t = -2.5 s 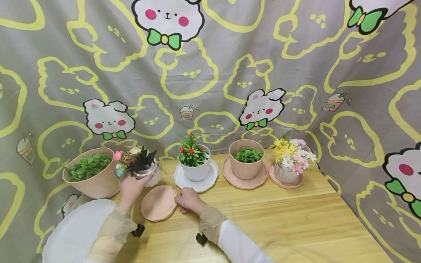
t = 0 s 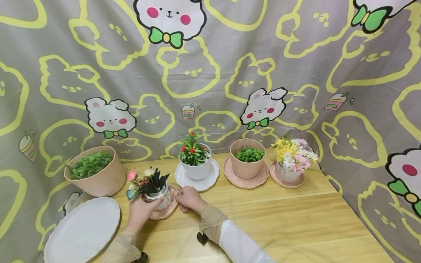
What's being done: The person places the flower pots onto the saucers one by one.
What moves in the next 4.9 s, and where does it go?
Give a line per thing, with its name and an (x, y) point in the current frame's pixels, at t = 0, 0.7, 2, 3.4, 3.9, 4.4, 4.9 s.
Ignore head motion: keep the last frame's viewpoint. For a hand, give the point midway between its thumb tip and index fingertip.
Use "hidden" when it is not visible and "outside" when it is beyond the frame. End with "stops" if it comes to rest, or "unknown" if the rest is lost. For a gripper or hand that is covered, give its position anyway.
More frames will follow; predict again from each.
small white ribbed pot with roses and dark leaves: (157, 194) (157, 195) (157, 195) (156, 194) (155, 189) (155, 181) (155, 176)
small pink saucer: (160, 203) (160, 203) (160, 203) (160, 202) (158, 196) (158, 188) (158, 183)
left hand: (156, 195) (154, 195) (148, 205) (141, 209) (138, 202) (138, 195) (138, 190)
right hand: (177, 203) (178, 202) (177, 202) (176, 202) (173, 199) (171, 194) (168, 190)

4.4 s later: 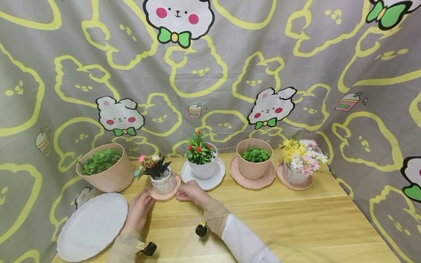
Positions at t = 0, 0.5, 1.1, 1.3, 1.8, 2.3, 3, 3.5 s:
small white ribbed pot with roses and dark leaves: (162, 179) (162, 174) (163, 169) stops
small pink saucer: (164, 186) (165, 181) (165, 175) stops
left hand: (145, 192) (145, 187) (148, 181) (147, 181) (144, 183) (140, 186) (123, 191) (103, 199)
right hand: (177, 192) (174, 188) (172, 185) (172, 186) (174, 186) (175, 186) (177, 187) (179, 190)

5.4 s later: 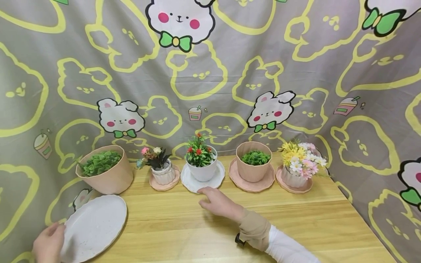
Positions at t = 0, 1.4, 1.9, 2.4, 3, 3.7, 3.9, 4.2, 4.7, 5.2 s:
large white saucer: (92, 229) (107, 225) (116, 223) (125, 221) (136, 220) (144, 220) stops
left hand: (55, 225) (77, 218) (84, 217) (92, 217) (103, 215) (110, 214) (111, 214) (110, 214) (106, 207) (95, 195)
right hand: (198, 198) (182, 206) (175, 210) (172, 212) (172, 211) (174, 211) (175, 210) stops

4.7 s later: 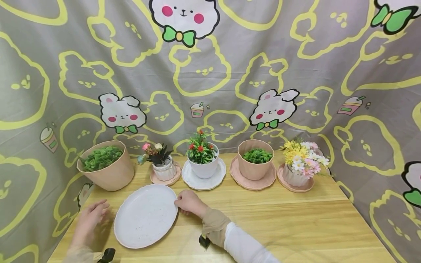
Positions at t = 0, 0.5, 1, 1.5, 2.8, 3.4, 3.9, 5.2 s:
left hand: (107, 203) (96, 190) (87, 180) (87, 174) stops

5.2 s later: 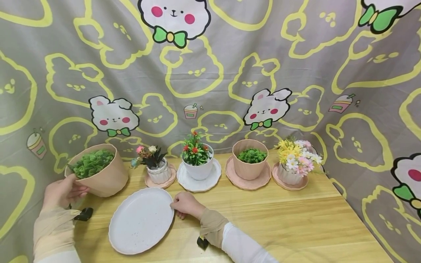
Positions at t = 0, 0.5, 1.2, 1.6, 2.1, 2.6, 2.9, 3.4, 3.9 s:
large peach pot with green plant: (97, 170) (100, 171) (102, 172) (105, 174) (107, 179) (108, 182) (110, 185) (114, 190) (118, 194)
left hand: (77, 183) (77, 184) (78, 183) (80, 184) (80, 188) (80, 193) (81, 197) (83, 202) (86, 206)

